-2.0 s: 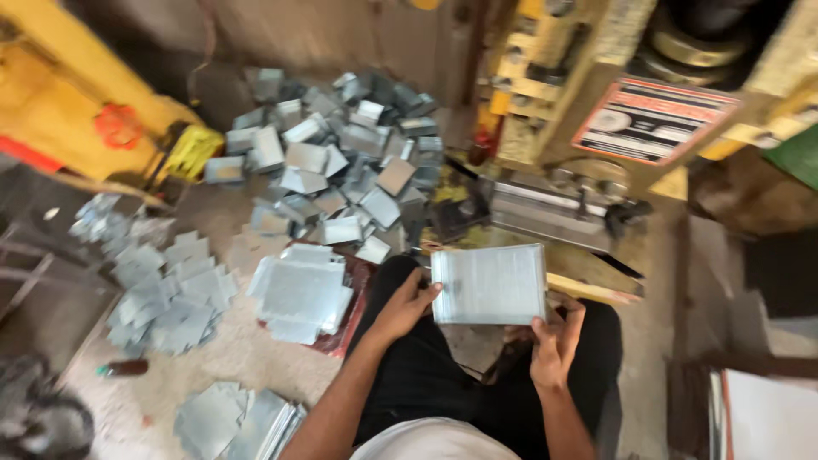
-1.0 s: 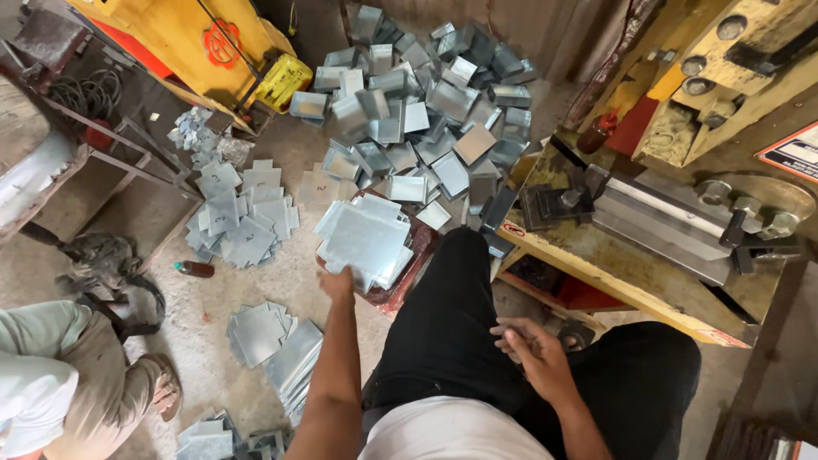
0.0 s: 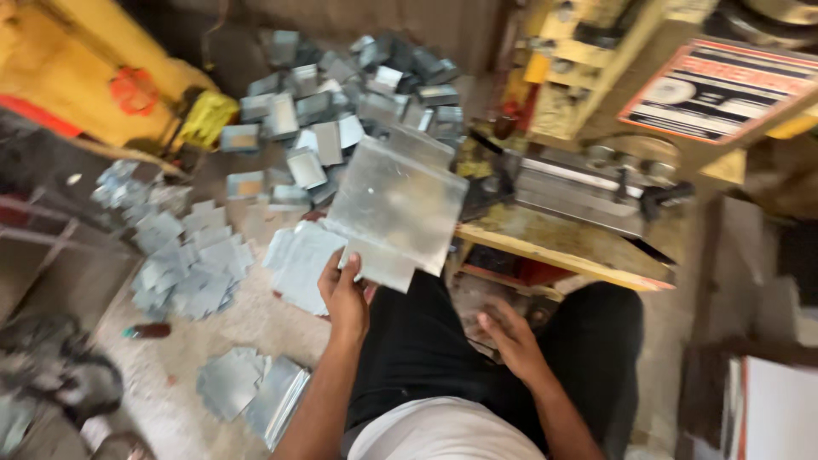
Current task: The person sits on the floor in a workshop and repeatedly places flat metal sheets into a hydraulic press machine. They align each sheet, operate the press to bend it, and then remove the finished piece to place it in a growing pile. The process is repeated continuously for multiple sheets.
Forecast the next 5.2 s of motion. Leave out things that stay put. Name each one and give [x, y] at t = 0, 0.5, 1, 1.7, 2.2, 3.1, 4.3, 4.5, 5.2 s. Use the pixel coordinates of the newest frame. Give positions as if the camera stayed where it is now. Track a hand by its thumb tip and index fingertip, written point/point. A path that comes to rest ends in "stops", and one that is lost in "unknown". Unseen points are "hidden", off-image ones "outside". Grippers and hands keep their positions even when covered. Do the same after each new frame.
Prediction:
galvanized metal sheet with tabs: [397, 207] [523, 250] [581, 246] [585, 241] [592, 242] [583, 239] [585, 228] [606, 224] [590, 221]
left hand: [350, 255]/[350, 244] [458, 284]/[463, 268] [508, 266]/[510, 255] [513, 254]/[516, 238] [505, 235]/[519, 257] [538, 269]/[529, 238] [507, 229]/[524, 247] [498, 224]/[530, 232] [530, 246]/[537, 239]
right hand: [482, 315]/[477, 300] [552, 316]/[547, 293] [629, 291]/[626, 271] [632, 291]/[642, 269] [676, 291]/[645, 268] [638, 337]/[625, 323] [660, 273]/[637, 263] [701, 272]/[669, 260] [589, 278]/[583, 265]

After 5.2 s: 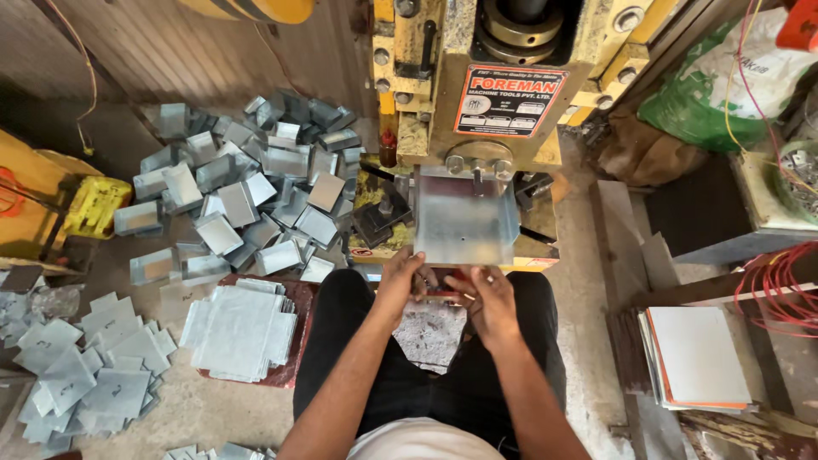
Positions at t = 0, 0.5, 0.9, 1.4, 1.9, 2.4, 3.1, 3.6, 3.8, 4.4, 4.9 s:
galvanized metal sheet with tabs: [465, 221] [458, 221] [475, 207] [485, 269] [465, 226] [463, 210] [476, 213] [418, 279] [345, 286] [226, 210] [226, 210]
left hand: [423, 256]/[429, 248] [431, 273]/[432, 265] [460, 320]/[460, 302] [462, 288]/[465, 305] [444, 278]/[418, 238] [428, 243]/[414, 213] [432, 239]/[416, 213] [371, 297]/[364, 285] [311, 309]/[307, 302] [288, 331]/[253, 306] [275, 368]/[248, 350]
right hand: [478, 270]/[473, 260] [473, 266]/[470, 269] [482, 271]/[487, 259] [532, 275]/[510, 266] [496, 260]/[520, 230] [481, 247]/[510, 221] [515, 242]/[524, 218] [446, 299]/[459, 266] [388, 330]/[380, 293] [395, 334]/[386, 327] [394, 335]/[387, 329]

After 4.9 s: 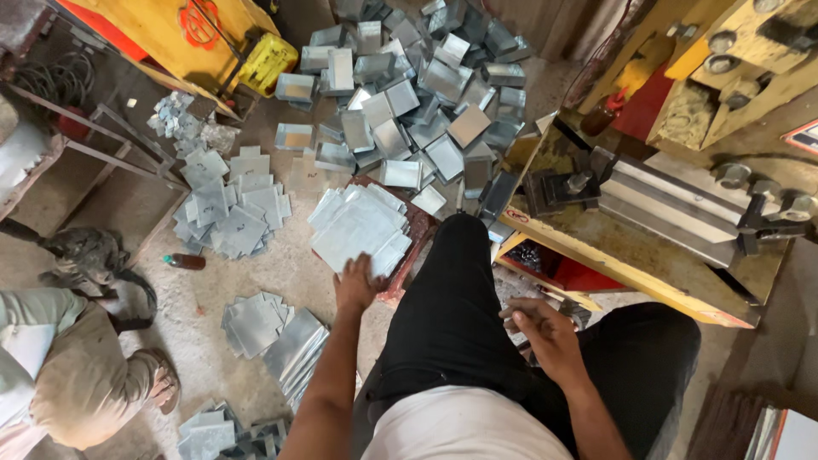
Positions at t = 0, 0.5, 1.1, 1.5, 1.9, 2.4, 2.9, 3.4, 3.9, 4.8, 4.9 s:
galvanized metal sheet with tabs: [357, 231] [354, 235] [358, 213] [502, 246] [630, 274] [656, 260] [650, 263] [687, 252] [642, 257] [659, 252] [670, 253]
left hand: [379, 278]/[363, 252] [340, 262]/[323, 276] [343, 230]/[345, 234] [455, 255]/[468, 255] [572, 281]/[573, 266] [585, 263]/[589, 248] [572, 239]/[575, 257] [583, 248]/[614, 249] [593, 278]/[592, 245] [575, 244]/[581, 240] [567, 229]/[582, 245]
right hand: [517, 315]/[509, 304] [520, 312]/[512, 302] [523, 290]/[514, 274] [573, 326]/[580, 289] [673, 349]/[674, 321] [709, 334]/[725, 308] [745, 337]/[719, 311] [761, 286]/[749, 278] [729, 366]/[786, 348] [746, 319]/[715, 298] [767, 324]/[726, 294]

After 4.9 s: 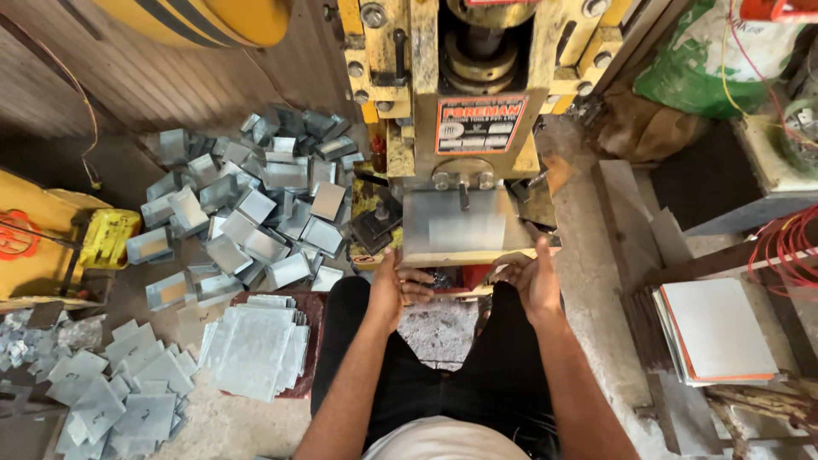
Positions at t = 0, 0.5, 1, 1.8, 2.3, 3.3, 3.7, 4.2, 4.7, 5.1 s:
galvanized metal sheet with tabs: [465, 225] [456, 214] [503, 222] [459, 226] [457, 224] [465, 222] [479, 240] [462, 214] stops
left hand: [386, 248]/[412, 252] [420, 247]/[449, 245] [473, 277]/[477, 257] [416, 259]/[419, 247] [412, 261]/[421, 252] [464, 249]/[469, 270] [390, 237]/[429, 241] [422, 249]/[410, 223] [421, 241]/[397, 224] [423, 243]/[412, 222]
right hand: [543, 239]/[516, 233] [529, 205]/[507, 214] [564, 231]/[560, 236] [471, 265]/[470, 271] [468, 265]/[467, 270] [535, 244]/[502, 244] [518, 245]/[525, 226] [483, 246]/[510, 219] [480, 243]/[513, 215] [516, 230]/[514, 216]

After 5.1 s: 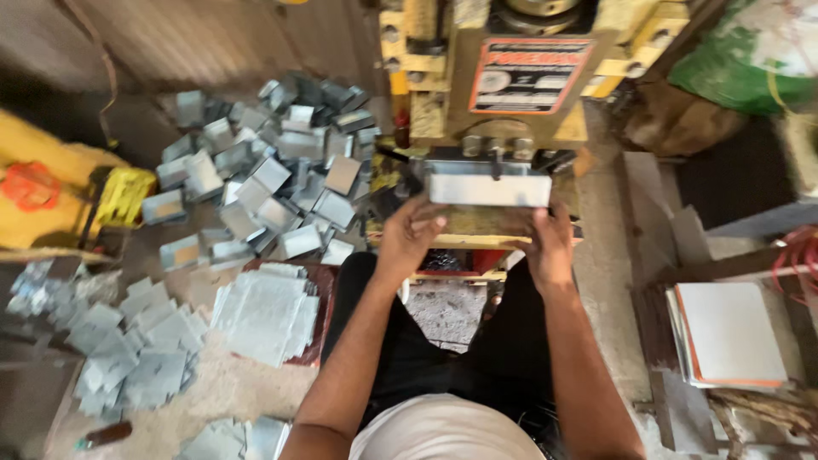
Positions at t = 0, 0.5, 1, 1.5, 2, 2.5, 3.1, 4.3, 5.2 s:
galvanized metal sheet with tabs: [488, 195] [414, 267] hidden hidden hidden hidden hidden hidden hidden
galvanized metal sheet with tabs: [265, 314] [265, 314] [265, 314] [254, 311] [317, 262] [478, 228] [477, 214] stops
left hand: [442, 221]/[431, 199] [383, 281]/[388, 281] [240, 275]/[215, 279] [241, 334]/[249, 338] [279, 286]/[283, 292] [437, 251]/[438, 237] [429, 244]/[432, 234] [459, 255]/[451, 231] [429, 244]/[439, 235]
right hand: [540, 213]/[538, 199] [444, 290]/[456, 244] [414, 303]/[403, 289] [421, 296]/[411, 286] [461, 296]/[450, 272] [525, 258]/[530, 234] [533, 235]/[536, 216] [500, 356]/[478, 344] [530, 248]/[537, 223]

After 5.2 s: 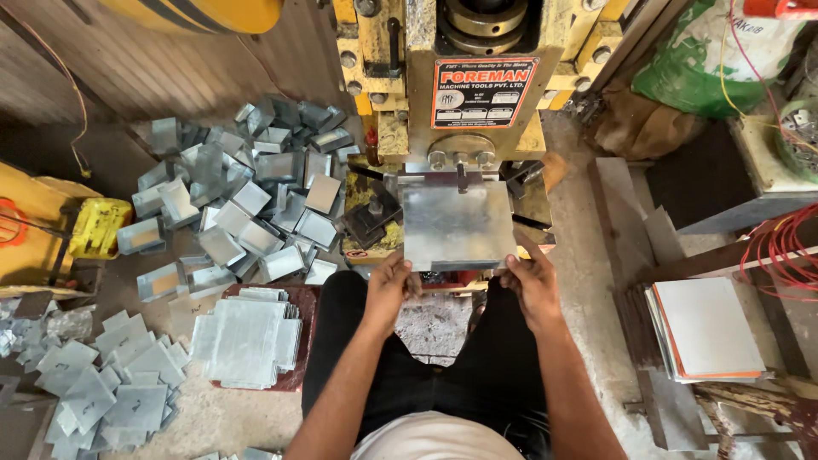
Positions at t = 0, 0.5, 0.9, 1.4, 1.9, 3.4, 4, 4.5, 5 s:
galvanized metal sheet with tabs: [458, 222] [458, 218] [475, 207] [490, 216] [456, 217] [468, 222] [460, 200] [462, 208] [455, 243]
left hand: [410, 261]/[419, 251] [396, 250]/[414, 249] [391, 245]/[419, 241] [431, 255]/[436, 241] [413, 251]/[416, 243] [409, 257]/[416, 236] [423, 240]/[408, 215] [436, 232]/[405, 200] [395, 268]/[402, 287]
right hand: [508, 259]/[514, 234] [527, 239]/[511, 227] [555, 226]/[532, 221] [497, 252]/[495, 236] [464, 261]/[452, 270] [494, 254]/[525, 232] [487, 238]/[512, 212] [482, 224]/[508, 199] [509, 247]/[518, 231]

